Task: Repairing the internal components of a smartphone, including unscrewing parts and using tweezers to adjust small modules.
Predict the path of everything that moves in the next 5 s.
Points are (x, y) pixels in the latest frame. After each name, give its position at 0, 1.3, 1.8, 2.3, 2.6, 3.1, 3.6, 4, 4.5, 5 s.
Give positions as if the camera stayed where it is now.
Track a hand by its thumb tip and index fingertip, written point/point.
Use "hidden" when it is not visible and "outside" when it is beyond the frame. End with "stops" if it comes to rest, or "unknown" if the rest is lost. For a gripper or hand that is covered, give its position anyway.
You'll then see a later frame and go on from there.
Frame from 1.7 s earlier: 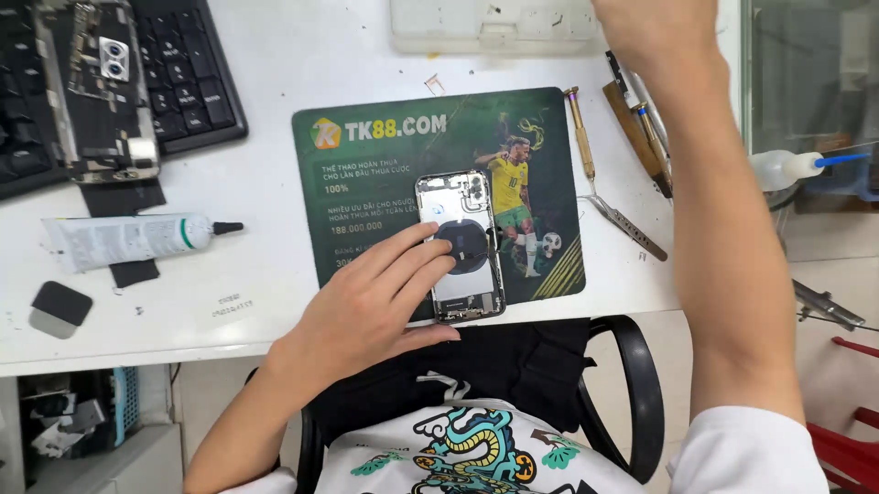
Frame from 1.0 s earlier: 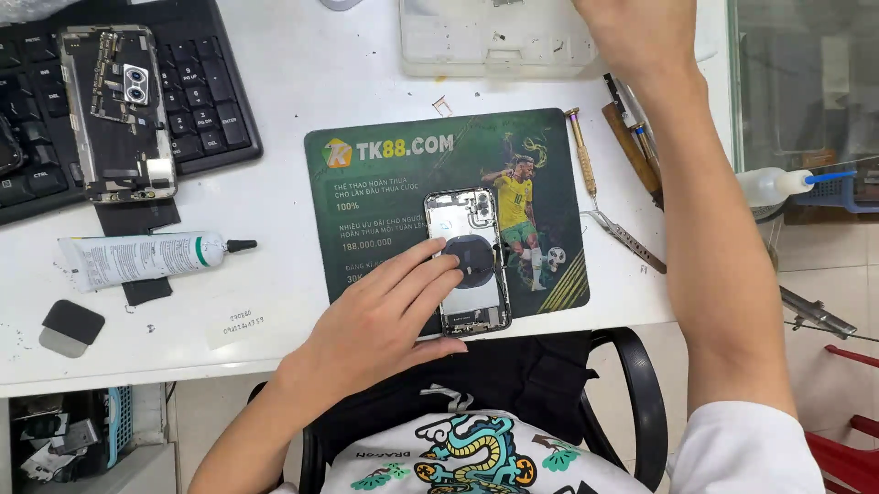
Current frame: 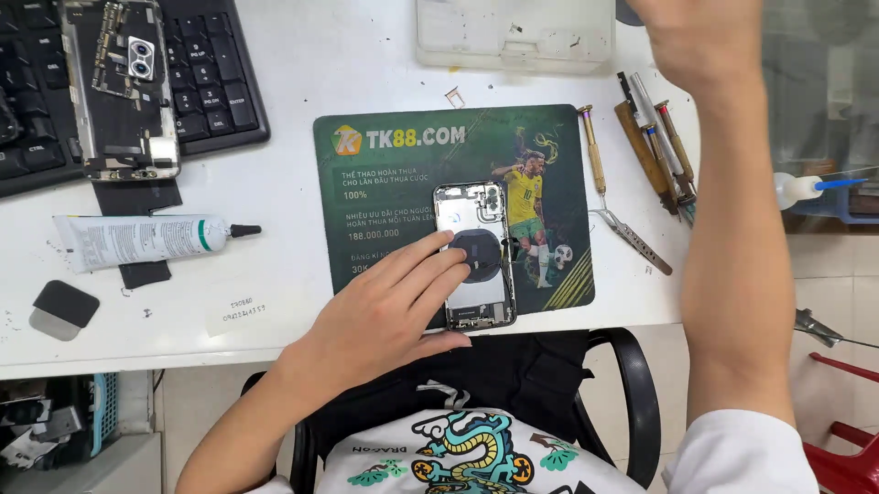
brass screwdriver with black X-marked cap: hidden hidden hidden hidden (546, 121) (554, 117) (553, 134) (561, 129) (564, 127) (553, 135)

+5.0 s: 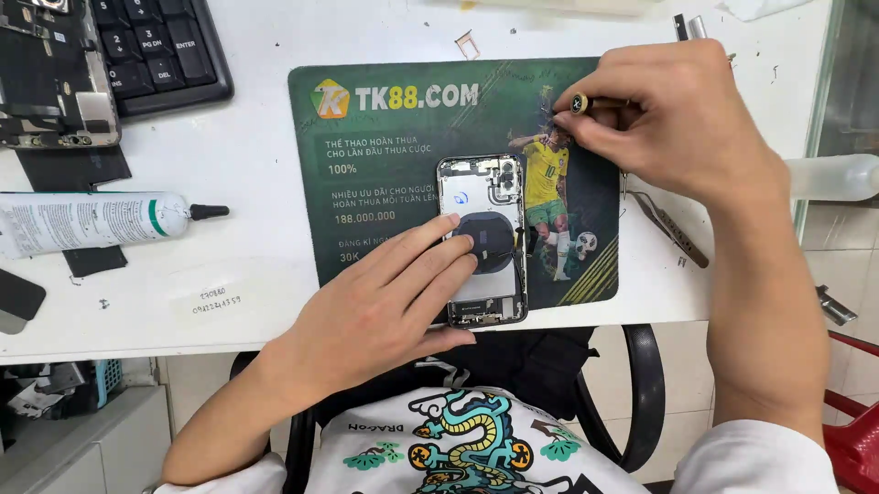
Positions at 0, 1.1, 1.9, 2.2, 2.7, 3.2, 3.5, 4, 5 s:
brass screwdriver with black X-marked cap: (586, 103) (575, 120) (558, 123) (577, 176) (571, 208) (582, 235) (593, 260) (601, 293) (590, 348)
tiny metal phone part: hidden hidden hidden hidden (525, 249) (526, 280) (526, 291) (528, 304) (513, 305)
left hand: (483, 338)/(466, 259) (479, 339)/(465, 262) (481, 352)/(468, 272) (487, 303)/(479, 266) (522, 262)/(513, 254) (512, 299)/(512, 281) (512, 303)/(514, 286) (517, 323)/(518, 306) (496, 307)/(508, 308)
right hand: (558, 114)/(563, 111) (572, 116)/(555, 108) (574, 123)/(562, 108) (537, 188)/(545, 204) (526, 236)/(538, 242) (528, 271)/(525, 270) (528, 278)/(528, 275) (530, 271)/(535, 281) (536, 314)/(525, 284)

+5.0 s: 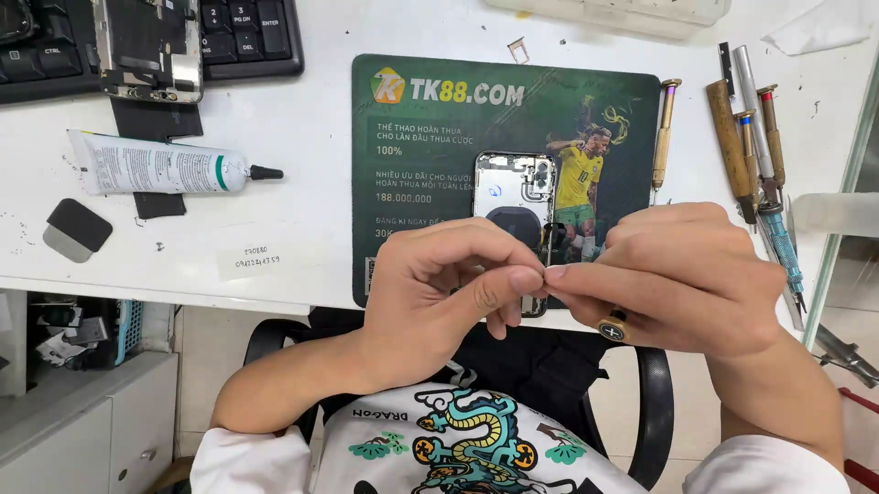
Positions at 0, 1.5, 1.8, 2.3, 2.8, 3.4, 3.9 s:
brass screwdriver with black X-marked cap: (614, 327) (611, 287) (617, 286) (612, 290) (615, 283) stops
tiny metal phone part: (544, 279) (537, 258) (536, 262) (534, 266) (539, 268) (534, 263) hidden
left hand: (529, 276)/(539, 282) (523, 274)/(532, 270) (524, 278)/(528, 273) (526, 276)/(528, 274) (528, 282)/(529, 277) (520, 276)/(524, 275) (521, 277)/(516, 274)
right hand: (565, 291)/(557, 262) (548, 249)/(551, 243) (552, 249)/(548, 249) (548, 254)/(548, 250) (551, 249)/(548, 254) (548, 258)/(545, 254) (550, 269)/(549, 259)

